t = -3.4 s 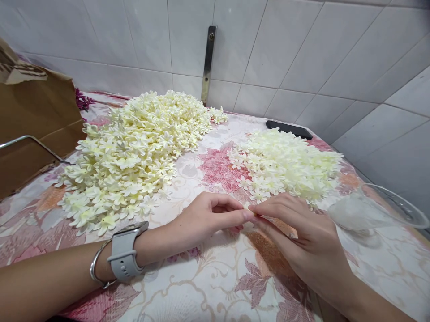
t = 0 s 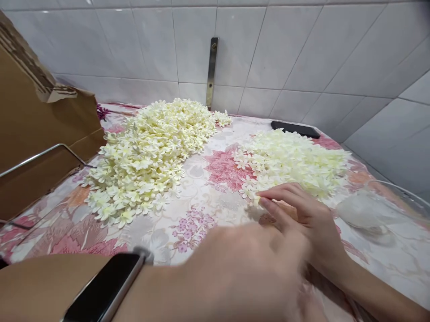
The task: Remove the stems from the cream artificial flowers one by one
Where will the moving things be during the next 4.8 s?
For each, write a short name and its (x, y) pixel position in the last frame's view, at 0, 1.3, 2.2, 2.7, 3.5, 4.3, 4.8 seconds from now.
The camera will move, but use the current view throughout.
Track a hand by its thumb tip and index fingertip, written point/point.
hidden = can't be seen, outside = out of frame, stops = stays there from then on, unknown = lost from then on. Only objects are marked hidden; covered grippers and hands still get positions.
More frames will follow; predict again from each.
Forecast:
cream artificial flower: (256, 200) (255, 204) (250, 200) (250, 202) (255, 206) (255, 203) (257, 216)
small cream flower piece: hidden hidden (267, 185) (274, 192) hidden hidden hidden
right hand: (263, 200)/(260, 203) (257, 205)/(259, 212) (279, 179)/(274, 187) (271, 195)/(270, 197) (264, 206)/(261, 207) (256, 207)/(252, 192) (254, 217)/(254, 219)

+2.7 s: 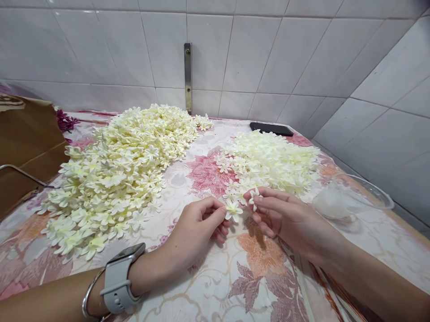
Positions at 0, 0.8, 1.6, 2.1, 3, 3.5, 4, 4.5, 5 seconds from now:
cream artificial flower: (232, 210) (236, 214) (237, 211) (241, 223) (238, 212) (223, 194) (240, 209) (241, 219) (237, 213)
left hand: (232, 209)/(231, 221) (234, 216)/(237, 230) (240, 210)/(240, 221) (229, 207)/(230, 203) (233, 210)/(234, 213) (223, 195)/(216, 197) (236, 212)/(236, 218) (244, 217)/(241, 220) (236, 209)/(233, 214)
right hand: (251, 201)/(251, 203) (245, 214)/(243, 216) (238, 216)/(233, 199) (238, 225)/(238, 227) (242, 227)/(234, 196) (229, 266)/(204, 243) (244, 212)/(236, 212) (239, 214)/(266, 246) (246, 206)/(239, 204)

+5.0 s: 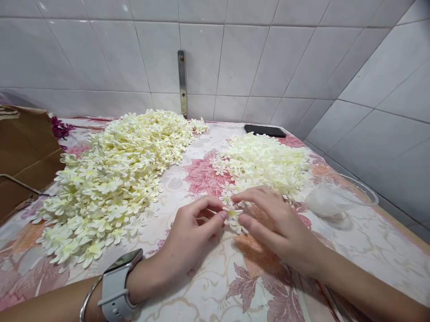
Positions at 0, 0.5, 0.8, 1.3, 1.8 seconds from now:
right hand: (241, 208)/(234, 206) (234, 217)/(245, 237) (239, 203)/(244, 202) (237, 216)/(239, 235) (231, 218)/(245, 232)

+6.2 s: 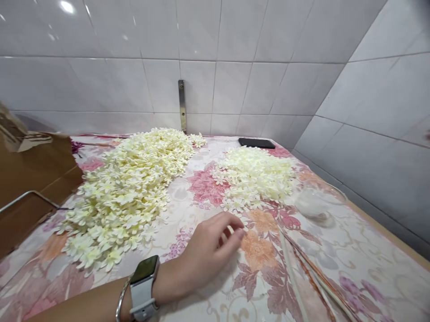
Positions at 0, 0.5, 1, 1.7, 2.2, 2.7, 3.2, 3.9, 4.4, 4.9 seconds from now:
cream artificial flower: hidden hidden hidden hidden (232, 222) (232, 222) (229, 220) (230, 213) (233, 215) (235, 216)

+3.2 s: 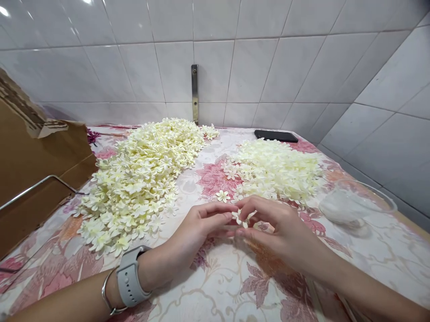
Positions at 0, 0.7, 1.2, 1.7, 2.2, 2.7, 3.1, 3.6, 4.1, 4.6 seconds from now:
cream artificial flower: (241, 218) (242, 211) (246, 213) (248, 215) (251, 214) (251, 214) (250, 223) (237, 219) (237, 221) (238, 213)
left hand: (239, 217)/(242, 212) (221, 203)/(224, 205) (225, 202)/(225, 206) (226, 202)/(226, 208) (224, 202)/(227, 208) (225, 204)/(228, 210) (252, 226)/(258, 229) (247, 225)/(249, 224) (250, 228)/(239, 216) (233, 205)/(233, 211)
right hand: (240, 226)/(245, 227) (241, 215)/(235, 220) (241, 213)/(248, 225) (240, 215)/(253, 221) (244, 207)/(254, 225) (242, 208)/(241, 212) (248, 230)/(233, 206) (251, 232)/(235, 232) (247, 228)/(227, 212) (245, 219)/(241, 216)

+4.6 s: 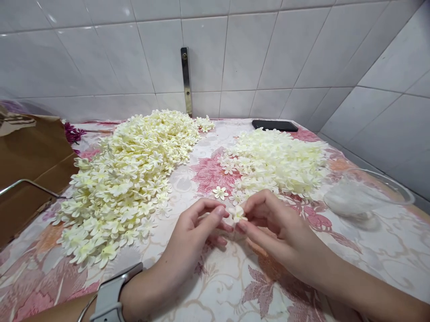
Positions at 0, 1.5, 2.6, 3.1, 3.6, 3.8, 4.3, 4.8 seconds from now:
cream artificial flower: (236, 215) (260, 181) (248, 201) (251, 213) (252, 200) (255, 189) (269, 173) (228, 213)
left hand: (230, 205)/(230, 212) (214, 195)/(222, 195) (231, 210)/(235, 213) (224, 211)/(230, 217) (223, 211)/(230, 216) (223, 212)/(229, 216) (225, 210)/(229, 212) (238, 222)/(236, 207)
right hand: (244, 220)/(240, 217) (260, 177)/(256, 182) (245, 202)/(252, 227) (240, 204)/(268, 233) (248, 195)/(258, 223) (250, 189)/(244, 199) (264, 176)/(258, 177) (244, 221)/(230, 224)

